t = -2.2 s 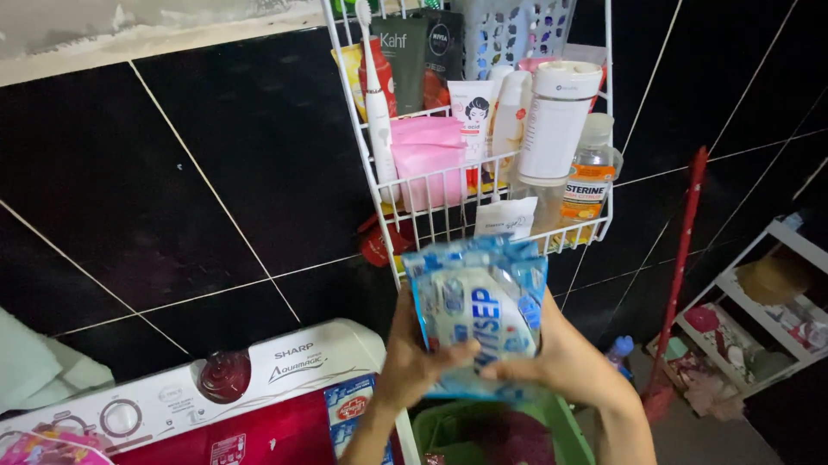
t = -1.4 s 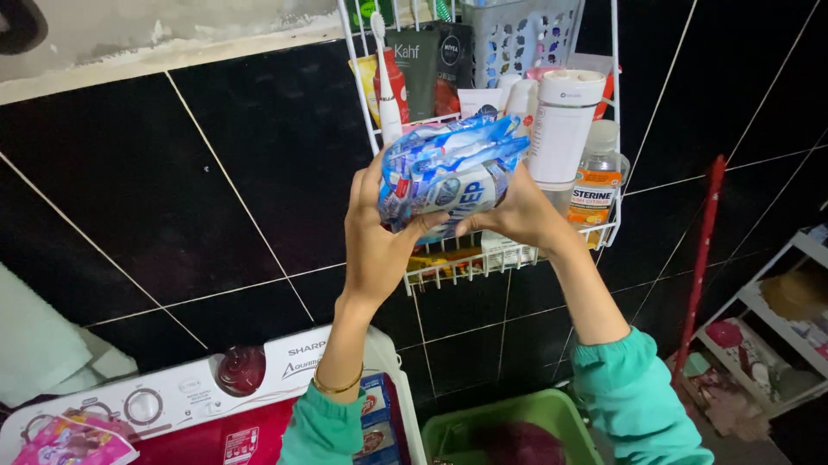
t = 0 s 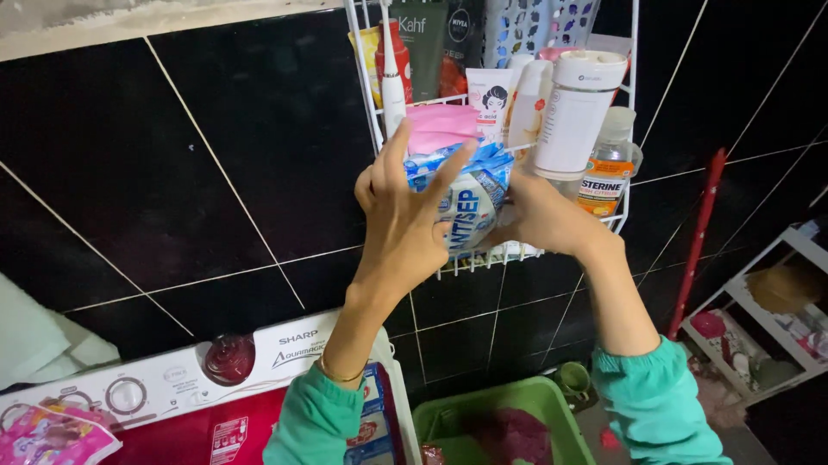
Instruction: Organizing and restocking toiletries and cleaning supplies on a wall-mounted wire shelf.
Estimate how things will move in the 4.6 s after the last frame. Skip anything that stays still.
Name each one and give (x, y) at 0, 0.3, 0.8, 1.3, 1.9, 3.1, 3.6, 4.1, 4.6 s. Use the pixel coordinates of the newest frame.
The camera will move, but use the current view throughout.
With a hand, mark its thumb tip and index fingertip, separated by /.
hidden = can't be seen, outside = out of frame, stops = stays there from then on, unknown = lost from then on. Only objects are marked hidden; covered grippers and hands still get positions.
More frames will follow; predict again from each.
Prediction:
bunch of blue and white Klin Antisep detergent sachets: (459, 196) (462, 202) (462, 210) (450, 199) (458, 202) (454, 208) (453, 213) (464, 209) (464, 209)
left hand: (447, 222)/(469, 151) (468, 233)/(458, 162) (474, 226)/(442, 159) (455, 228)/(431, 190) (456, 225)/(417, 185) (451, 261)/(410, 233) (433, 252)/(390, 222) (402, 303)/(381, 268) (361, 404)/(356, 383)
right hand: (484, 250)/(470, 185) (539, 229)/(517, 189) (542, 232)/(517, 192) (473, 201)/(508, 136) (477, 199)/(502, 140) (463, 248)/(508, 199) (463, 244)/(502, 194) (478, 293)/(501, 257) (405, 393)/(398, 381)

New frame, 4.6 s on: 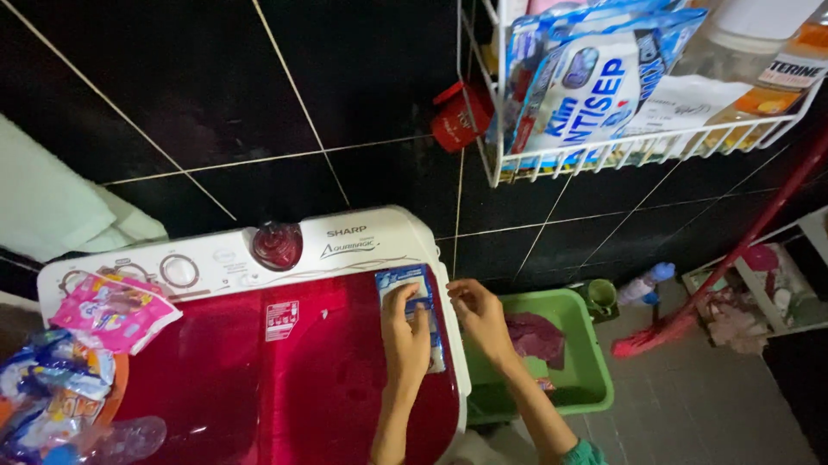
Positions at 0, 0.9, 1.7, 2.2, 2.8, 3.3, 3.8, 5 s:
strip of blue Lifebuoy shampoo sachets: (411, 310) (386, 328) (390, 327) (394, 324) (393, 324) (369, 324) (351, 319) (349, 336)
left hand: (420, 305)/(415, 285) (401, 344)/(388, 324) (400, 337)/(388, 319) (403, 331)/(389, 317) (401, 330)/(392, 313) (384, 328)/(390, 327) (375, 324)/(378, 325) (375, 335)/(376, 324)
right hand: (458, 300)/(451, 289) (430, 337)/(427, 317) (435, 326)/(443, 302) (428, 329)/(432, 312) (435, 329)/(440, 310) (418, 333)/(419, 319) (416, 321)/(412, 311) (440, 306)/(426, 314)

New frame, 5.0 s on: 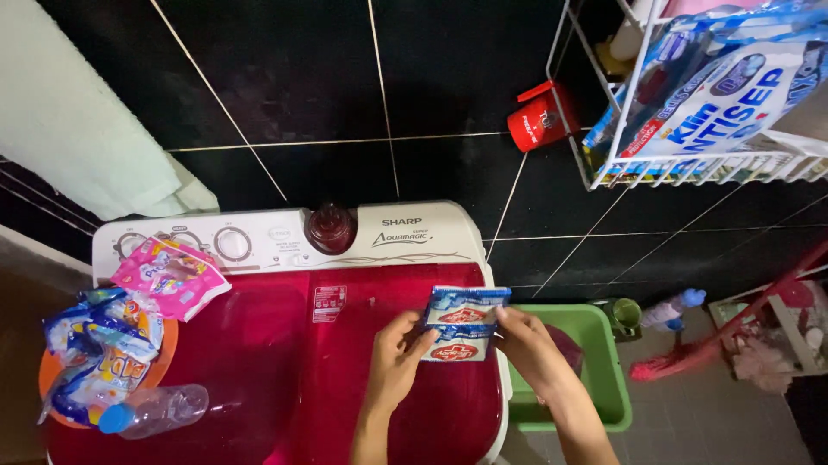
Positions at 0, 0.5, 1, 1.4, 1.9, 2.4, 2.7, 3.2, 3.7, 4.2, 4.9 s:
strip of blue Lifebuoy shampoo sachets: (461, 329) (473, 361) (510, 388) (605, 418) outside outside outside outside outside outside (804, 246)
left hand: (436, 333)/(436, 322) (448, 355)/(447, 343) (486, 377)/(490, 363) (581, 404)/(578, 390) outside/(774, 440) outside outside outside outside outside/(812, 239) outside/(825, 244)
right hand: (501, 310)/(483, 317) (499, 350)/(485, 338) (539, 370)/(520, 353) (637, 400)/(609, 377) outside/(804, 446) outside outside outside outside outside/(806, 215) (762, 227)/(739, 221)

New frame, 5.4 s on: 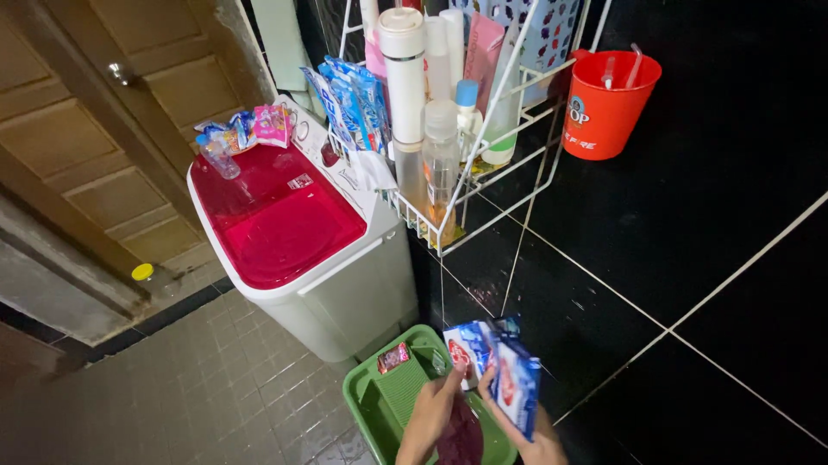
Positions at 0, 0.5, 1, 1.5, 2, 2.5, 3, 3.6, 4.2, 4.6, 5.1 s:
strip of blue Lifebuoy shampoo sachets: (494, 368) (490, 366) (475, 345) (487, 330) (486, 317) (493, 329) (511, 356) (540, 285) (507, 271) (506, 268) (514, 278)
left hand: (459, 367)/(467, 394) (442, 354)/(456, 353) (456, 342)/(470, 340) (484, 341)/(486, 343) (484, 324)/(484, 327) (492, 307)/(498, 312) (478, 311)/(502, 301) (520, 349)/(527, 335) (622, 444)/(610, 386) (532, 391)/(511, 379) (506, 310)/(485, 284)
right hand: (523, 380)/(495, 369) (527, 376)/(506, 365) (507, 402)/(498, 394) (476, 417)/(472, 405) (510, 379)/(502, 366) (535, 353)/(527, 343) (540, 326)/(530, 303) (568, 247)/(554, 230) (532, 209)/(518, 195) (528, 210)/(515, 198) (520, 195)/(517, 201)

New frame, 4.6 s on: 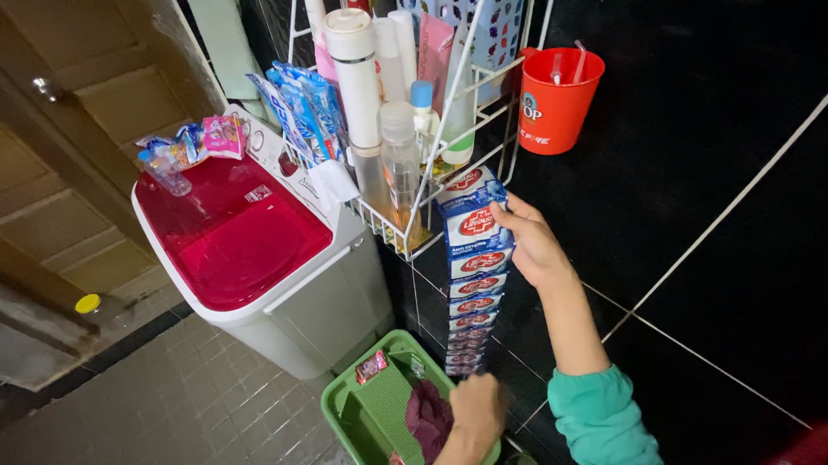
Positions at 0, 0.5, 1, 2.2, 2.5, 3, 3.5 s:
strip of blue Lifebuoy shampoo sachets: (476, 265) (485, 274) (494, 272) (484, 252) (487, 254) (483, 249) (487, 256)
left hand: (511, 384)/(490, 374) (479, 306)/(457, 282) (487, 291)/(489, 290) (463, 221)/(469, 198) (463, 225)/(469, 206) (468, 228)/(468, 219) (474, 256)/(461, 239)
right hand: (493, 206)/(480, 194) (485, 192)/(482, 197) (492, 192)/(499, 183) (496, 188)/(496, 175) (508, 195)/(501, 180) (496, 220)/(509, 194) (498, 239)/(509, 214)

